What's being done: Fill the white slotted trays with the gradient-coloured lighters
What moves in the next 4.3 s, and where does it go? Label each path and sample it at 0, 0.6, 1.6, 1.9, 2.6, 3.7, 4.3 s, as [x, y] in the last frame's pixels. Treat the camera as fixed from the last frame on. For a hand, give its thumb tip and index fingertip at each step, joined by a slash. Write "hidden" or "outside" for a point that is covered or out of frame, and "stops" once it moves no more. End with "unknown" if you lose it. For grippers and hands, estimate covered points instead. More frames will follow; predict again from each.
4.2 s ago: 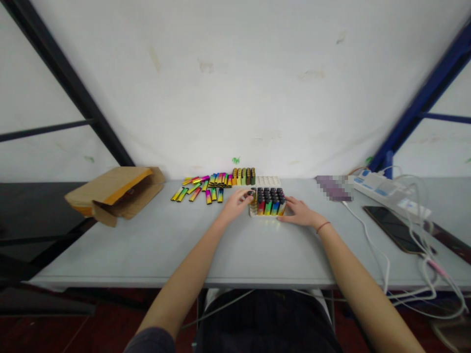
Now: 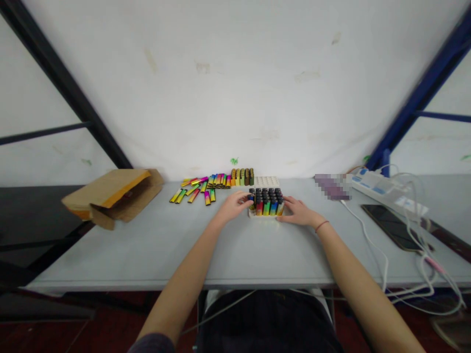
green gradient lighter: [213, 195] [213, 195] [224, 198] [231, 193] [226, 193] [233, 186] [252, 204]
left hand: [254, 201]/[254, 198] [253, 203]/[252, 195] [225, 200]/[223, 200] [231, 188]/[233, 191] [222, 181]/[227, 195] [239, 184]/[239, 184] [254, 207]/[255, 201]

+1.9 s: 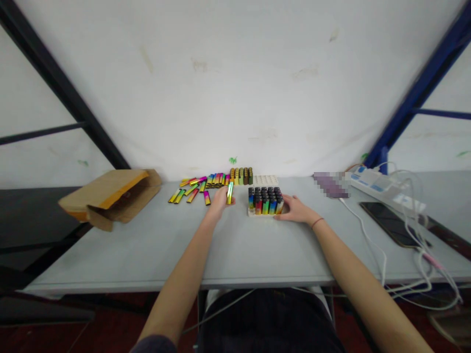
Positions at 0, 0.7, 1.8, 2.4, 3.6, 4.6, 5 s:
green gradient lighter: [230, 192] [224, 192] [231, 186] [251, 203] stops
magenta gradient lighter: [207, 198] [207, 198] [207, 198] [207, 198] [232, 194] [221, 193] [221, 194]
left hand: [230, 188]/[232, 191] [220, 181]/[226, 195] [238, 183]/[238, 184] [253, 206]/[254, 200] [231, 194]/[234, 193] [218, 182]/[222, 195] [217, 184]/[224, 196]

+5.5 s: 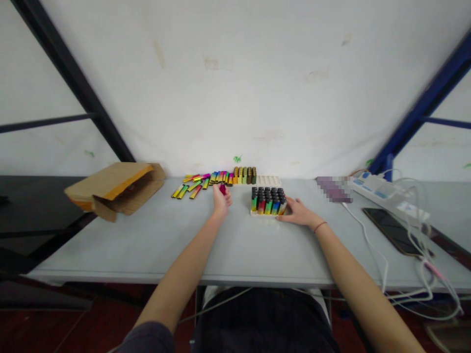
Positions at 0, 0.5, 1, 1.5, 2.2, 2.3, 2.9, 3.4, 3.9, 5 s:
white slotted tray with lighters: [269, 208] [269, 208] [269, 208] [269, 208] [290, 203] [296, 197] [300, 186] [283, 183] [269, 180] [268, 178]
white slotted tray: [269, 180] [269, 180] [269, 180] [269, 180] [269, 180] [269, 180] [271, 188] [268, 203] [267, 203] [258, 203]
magenta gradient lighter: [223, 189] [243, 188] [253, 205] [254, 206] [276, 199] [283, 193] [288, 180] [274, 182] [259, 178] [263, 177]
left hand: [219, 182]/[224, 192] [248, 190]/[245, 189] [256, 207]/[254, 202] [238, 190]/[238, 190] [208, 193]/[206, 186] [210, 189]/[208, 182] [278, 202]/[276, 194] [268, 219]/[274, 213] [268, 219]/[274, 213] [246, 197]/[249, 197]
right hand: [276, 218]/[274, 200] [275, 218]/[273, 198] [276, 218]/[273, 198] [276, 218]/[274, 198] [296, 213]/[296, 202] [300, 209]/[303, 202] [301, 196]/[308, 190] [290, 189]/[293, 184] [276, 187]/[279, 182] [263, 193]/[262, 189]

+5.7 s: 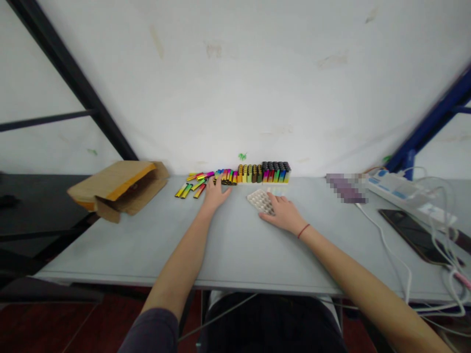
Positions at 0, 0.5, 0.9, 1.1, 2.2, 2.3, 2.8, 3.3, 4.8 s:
white slotted tray: [262, 202] [266, 204] [274, 208] [277, 207] [272, 205] [272, 205] [271, 206] stops
red gradient lighter: [199, 191] [201, 190] [203, 189] [231, 191] [245, 199] [245, 199] [246, 198] [255, 197] [284, 197]
left hand: [229, 188]/[222, 175] [206, 189]/[204, 187] [205, 188]/[207, 192] [229, 179]/[233, 186] [242, 189]/[247, 201] [242, 189]/[247, 200] [242, 190]/[247, 200] [256, 182]/[258, 190] [208, 179]/[208, 173]
right hand: [261, 213]/[268, 194] [271, 215]/[270, 200] [280, 221]/[276, 202] [284, 221]/[281, 201] [278, 217]/[278, 196] [278, 217]/[278, 196] [281, 220]/[280, 200] stops

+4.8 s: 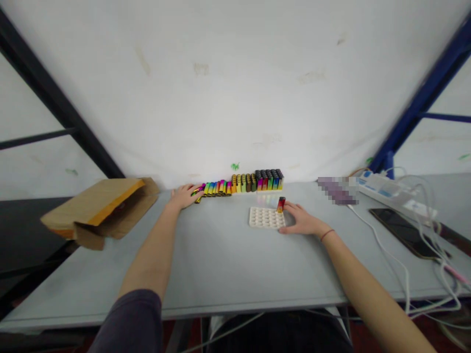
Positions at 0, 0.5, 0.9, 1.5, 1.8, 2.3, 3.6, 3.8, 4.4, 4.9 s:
bunch of gradient lighters: [193, 194] [191, 194] [186, 203] [214, 209] [219, 211] stops
gold gradient lighter: hidden hidden hidden hidden hidden [227, 212] [252, 197] [252, 200] [239, 202] [238, 203]
left hand: [201, 191]/[201, 185] [199, 194]/[197, 185] [191, 204]/[191, 195] [222, 208]/[215, 199] [224, 201]/[214, 192] [225, 223]/[222, 205] [263, 197]/[257, 199] [257, 194]/[259, 201] [237, 193]/[241, 207] [234, 190]/[240, 207]

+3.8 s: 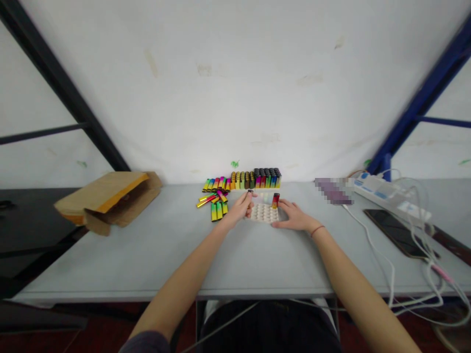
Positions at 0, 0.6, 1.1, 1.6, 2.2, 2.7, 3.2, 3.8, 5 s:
gold gradient lighter: [249, 197] [237, 199] [236, 199] [246, 199] [271, 201] [274, 203] stops
pink gradient lighter: [222, 196] [222, 196] [222, 196] [222, 196] [222, 196] [222, 196] [222, 197] [223, 198] [243, 199]
left hand: [254, 191]/[255, 198] [235, 190]/[238, 203] [232, 187]/[237, 203] [245, 184]/[248, 194] [276, 205]/[276, 198] [276, 207]/[276, 197] [227, 196]/[221, 199] [225, 199]/[219, 199] [242, 184]/[247, 195]

